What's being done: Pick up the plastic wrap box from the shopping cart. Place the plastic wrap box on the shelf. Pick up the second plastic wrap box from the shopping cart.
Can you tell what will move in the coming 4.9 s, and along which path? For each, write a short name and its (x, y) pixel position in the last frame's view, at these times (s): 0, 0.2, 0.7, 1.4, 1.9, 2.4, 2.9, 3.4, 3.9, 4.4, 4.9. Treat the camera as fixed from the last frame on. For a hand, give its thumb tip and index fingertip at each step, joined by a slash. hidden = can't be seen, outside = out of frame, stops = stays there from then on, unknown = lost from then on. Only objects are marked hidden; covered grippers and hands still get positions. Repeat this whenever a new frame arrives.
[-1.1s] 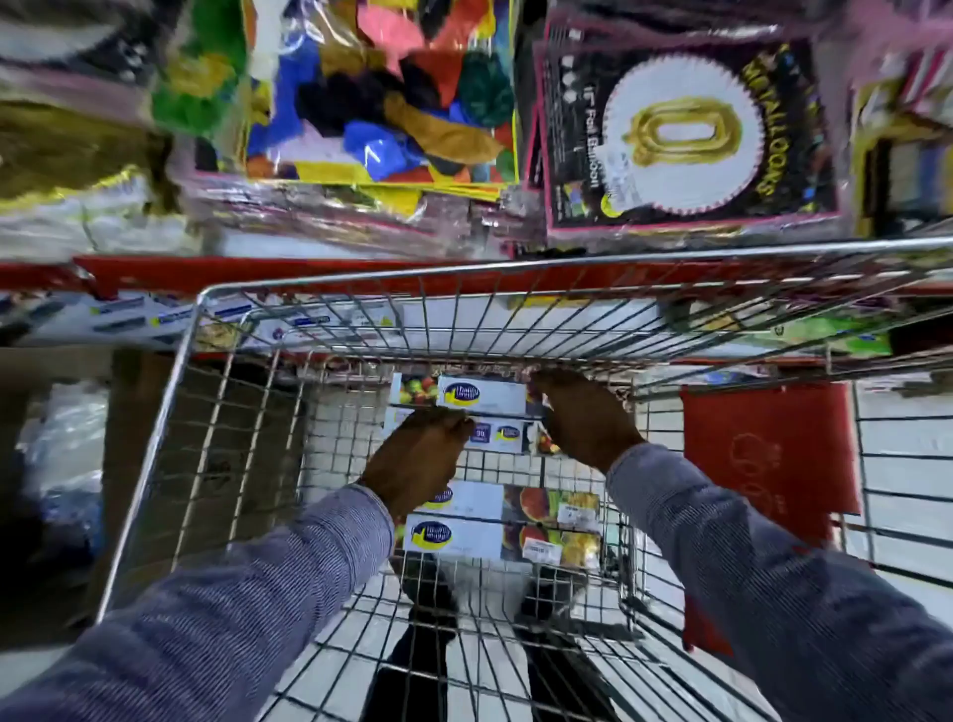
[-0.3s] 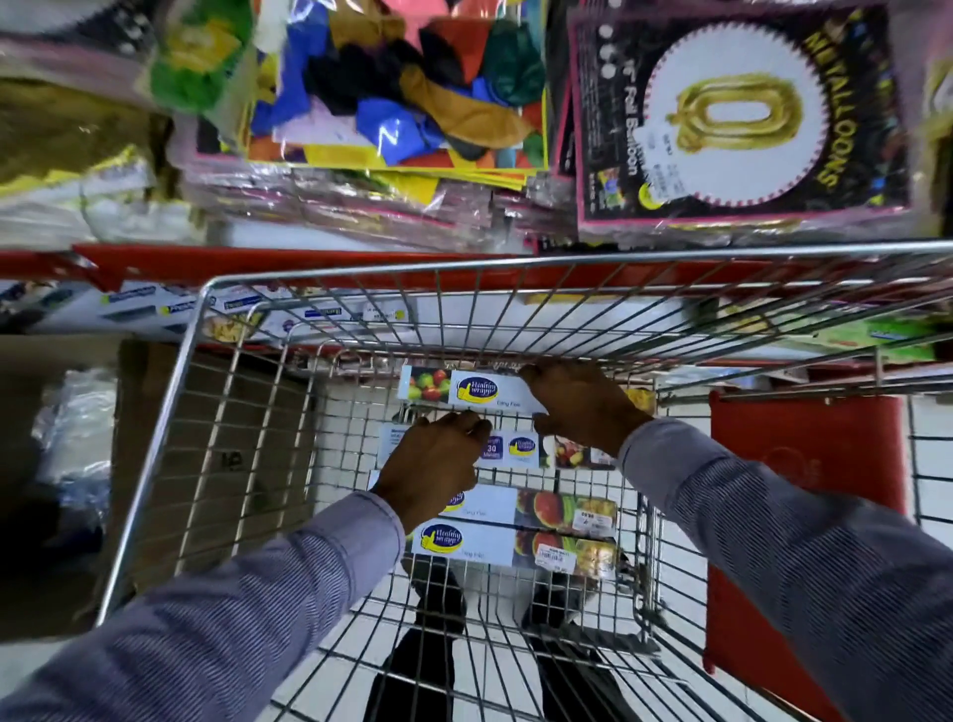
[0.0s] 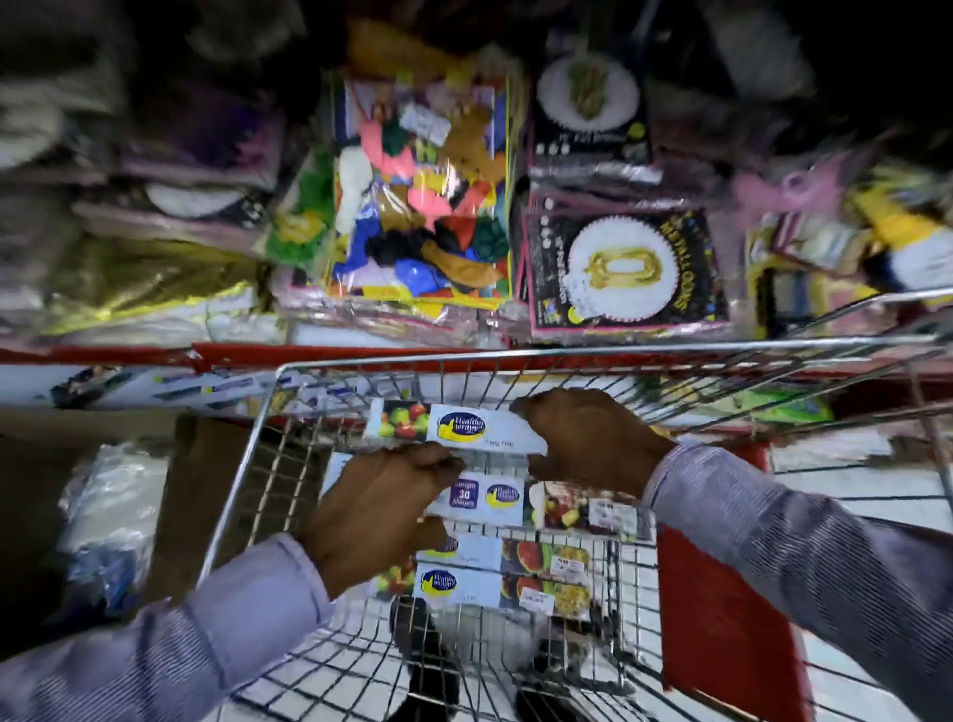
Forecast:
light blue plastic wrap box: (514, 433) (516, 356) hidden outside outside outside outside outside hidden hidden hidden
light blue plastic wrap box with 30 meters label: (484, 499) (500, 470) outside outside outside outside outside outside stops
light blue plastic wrap box: (485, 554) (485, 554) (485, 554) (485, 554) (485, 554) (485, 554) (485, 554) (485, 554) (485, 554) (473, 549) (505, 515)
left hand: (438, 550)/(452, 475) (411, 560)/(441, 438) unknown
right hand: (521, 458)/(514, 401) (551, 405)/(532, 317) unknown

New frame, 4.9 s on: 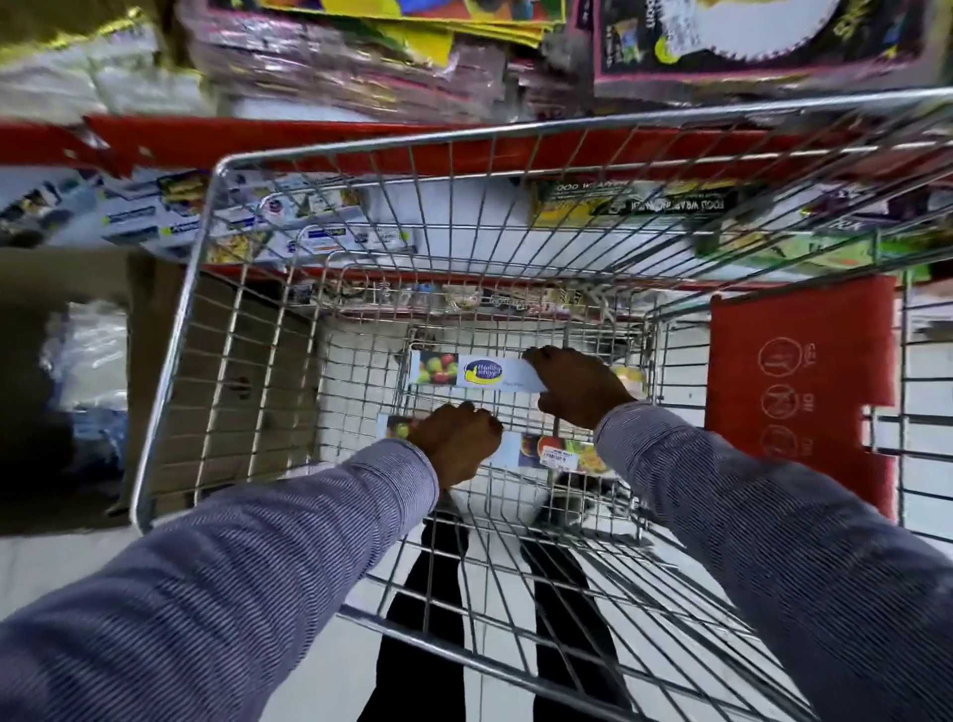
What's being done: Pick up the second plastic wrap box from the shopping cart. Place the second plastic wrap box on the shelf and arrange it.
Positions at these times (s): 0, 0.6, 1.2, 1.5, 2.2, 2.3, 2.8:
light blue plastic wrap box: (526, 374) (575, 147) hidden hidden hidden hidden hidden
light blue plastic wrap box: (496, 448) (519, 406) hidden hidden hidden hidden hidden
left hand: (466, 442)/(479, 426) (470, 454)/(498, 365) unknown
right hand: (548, 398)/(532, 354) (588, 228)/(597, 140) unknown

